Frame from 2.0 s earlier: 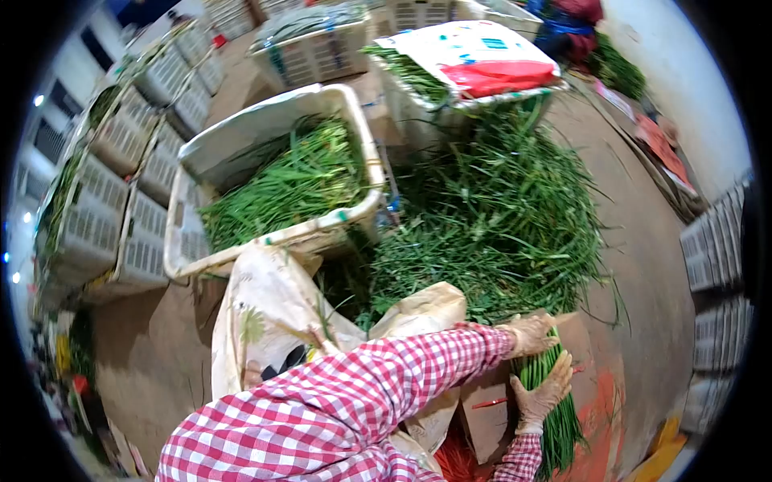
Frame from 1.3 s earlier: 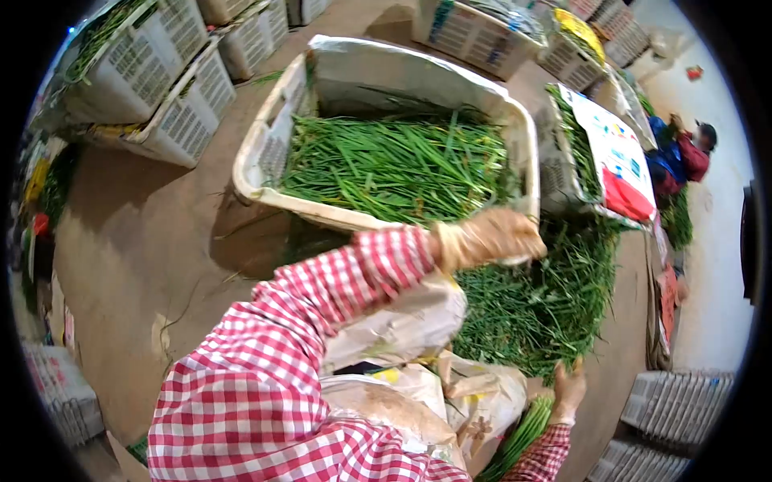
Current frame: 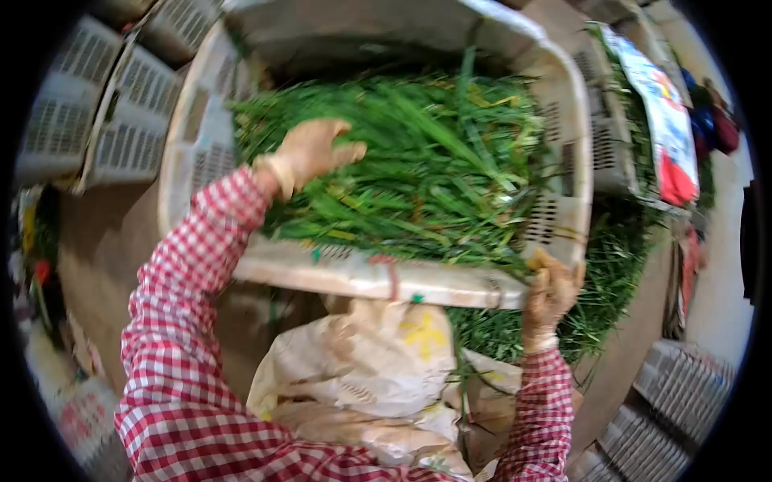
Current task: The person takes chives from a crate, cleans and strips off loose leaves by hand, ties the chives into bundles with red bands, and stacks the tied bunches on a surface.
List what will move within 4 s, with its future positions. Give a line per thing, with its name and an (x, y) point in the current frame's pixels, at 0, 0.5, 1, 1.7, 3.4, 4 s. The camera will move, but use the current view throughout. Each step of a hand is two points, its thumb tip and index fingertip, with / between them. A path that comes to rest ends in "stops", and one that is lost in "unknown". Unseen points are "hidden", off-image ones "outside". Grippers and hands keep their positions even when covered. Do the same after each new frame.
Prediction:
white plastic crate of chives: (380, 151) (396, 140) (401, 137) (404, 136) (427, 166) (417, 171)
loose bunch of chives: (416, 169) (431, 154) (441, 131) (437, 169) (427, 125) hidden
left hand: (366, 158)/(346, 122) (447, 210)/(505, 170) (469, 148)/(490, 110) (474, 182)/(495, 147) (389, 134)/(410, 94) unknown
right hand: (543, 268)/(541, 256) (549, 272)/(546, 257) (552, 273)/(546, 258) (551, 272)/(549, 257) (555, 279)/(562, 252) (591, 305)/(620, 285)

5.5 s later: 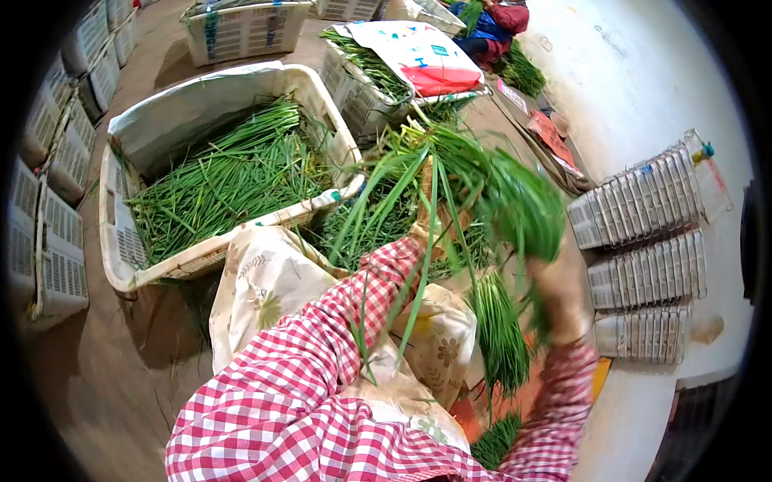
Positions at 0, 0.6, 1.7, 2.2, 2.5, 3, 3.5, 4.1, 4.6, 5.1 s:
loose bunch of chives: (489, 175) (492, 162) (471, 215) (397, 181) (316, 301) (312, 302) (283, 298) (285, 308) (280, 298) (269, 302)
left hand: (432, 169)/(463, 164) (384, 274)/(393, 287) (437, 186)/(495, 199) (328, 202)/(341, 210) (254, 330)/(275, 314) (252, 356)/(270, 343) (220, 345)/(266, 353) (233, 356)/(249, 319) (231, 361)/(247, 326) (221, 357)/(242, 325)
right hand: (524, 243)/(530, 227) (527, 154)/(524, 138) (485, 291)/(496, 257) (495, 315)/(430, 260) (469, 270)/(390, 233) (429, 206)/(408, 211) (359, 293)/(368, 263) (437, 193)/(442, 191) (352, 260)/(366, 243) (425, 230)/(419, 220)

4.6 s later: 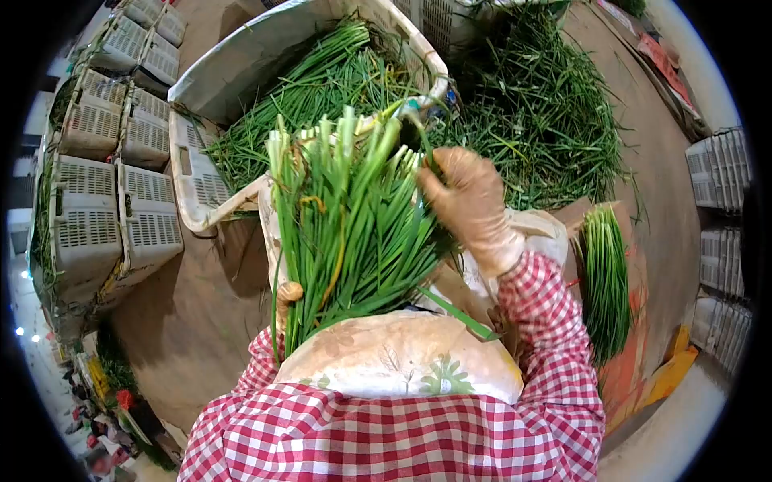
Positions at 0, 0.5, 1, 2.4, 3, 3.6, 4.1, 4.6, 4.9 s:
loose bunch of chives: (350, 223) (336, 228) (349, 228) (342, 243) (357, 239) (349, 238) (350, 236) (335, 225) (342, 230)
left hand: (290, 289)/(316, 253) (280, 286)/(309, 252) (284, 285)/(314, 258) (277, 259)/(324, 227) (265, 275)/(320, 247) (248, 254)/(318, 223) (245, 258)/(310, 228) stops
right hand: (414, 179)/(436, 159) (507, 142)/(505, 132) (500, 158)/(490, 150) (373, 236)/(373, 239) (432, 183)/(443, 151) (618, 140)/(610, 138) (481, 136)/(475, 138) (353, 248)/(366, 262) (506, 160)/(484, 152)

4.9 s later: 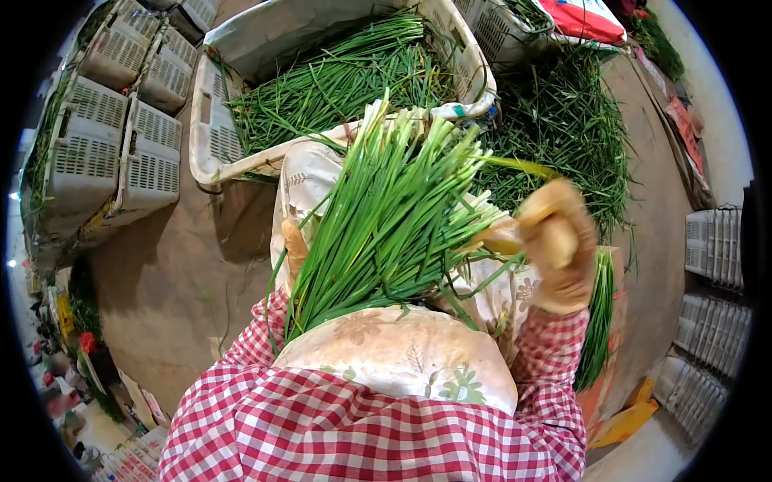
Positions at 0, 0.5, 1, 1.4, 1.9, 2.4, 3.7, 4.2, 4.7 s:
loose bunch of chives: (380, 217) (403, 226) (405, 230) (399, 226) (392, 220) (393, 222) hidden (386, 222) (405, 223)
left hand: (272, 227)/(345, 209) (284, 247)/(353, 229) (286, 247)/(352, 225) unknown
right hand: (564, 199)/(547, 186) (490, 126)/(487, 123) (606, 107)/(605, 104) (574, 139)/(570, 125) (541, 114)/(539, 121) (473, 148)/(474, 155) (428, 261)/(427, 235) (606, 135)/(612, 116) (531, 118)/(523, 110)

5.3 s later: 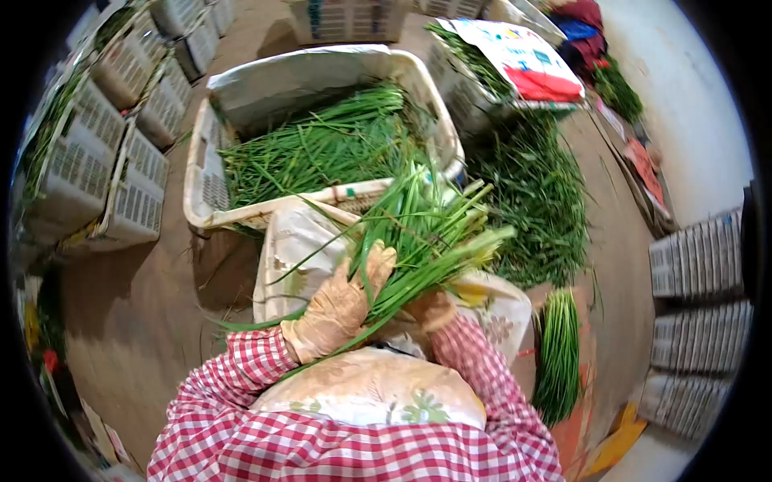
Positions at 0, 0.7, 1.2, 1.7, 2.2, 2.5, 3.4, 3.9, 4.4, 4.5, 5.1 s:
loose bunch of chives: (410, 247) (381, 262) (363, 258) hidden hidden hidden hidden hidden hidden hidden hidden
left hand: (381, 319)/(382, 258) (309, 281)/(328, 274) (305, 320)/(316, 286) unknown
right hand: (418, 245)/(388, 239) (451, 194)/(419, 183) (560, 164)/(555, 139) (420, 210)/(422, 215) (407, 259)/(411, 231) (452, 293)/(442, 293) (454, 234)/(451, 223) (498, 221)/(492, 205) (461, 239)/(468, 240) (509, 207)/(513, 212) (400, 302)/(396, 257)

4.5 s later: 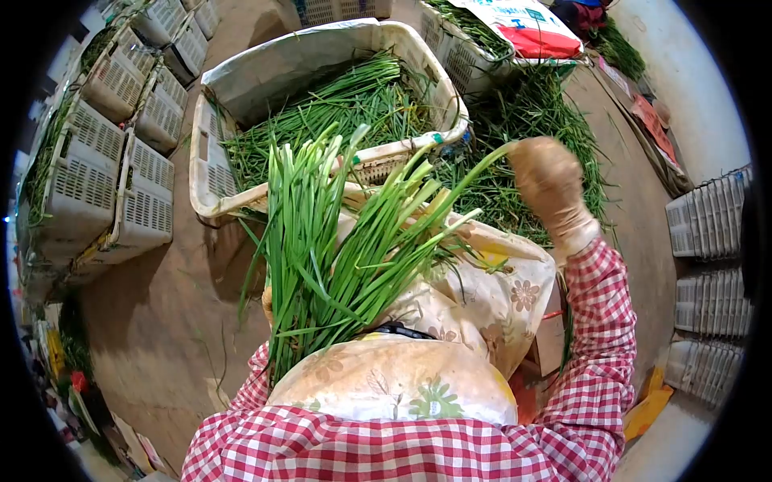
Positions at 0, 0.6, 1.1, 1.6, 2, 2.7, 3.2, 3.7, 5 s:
loose bunch of chives: hidden hidden hidden hidden hidden hidden (327, 234) (345, 242) (353, 252)
right hand: (519, 150)/(524, 155) (416, 261)/(407, 215) (456, 203)/(455, 185) (407, 233)/(400, 223) (455, 193)/(451, 190) (396, 306)/(398, 311) (358, 285)/(372, 281) (614, 304)/(583, 310) (509, 159)/(507, 151)

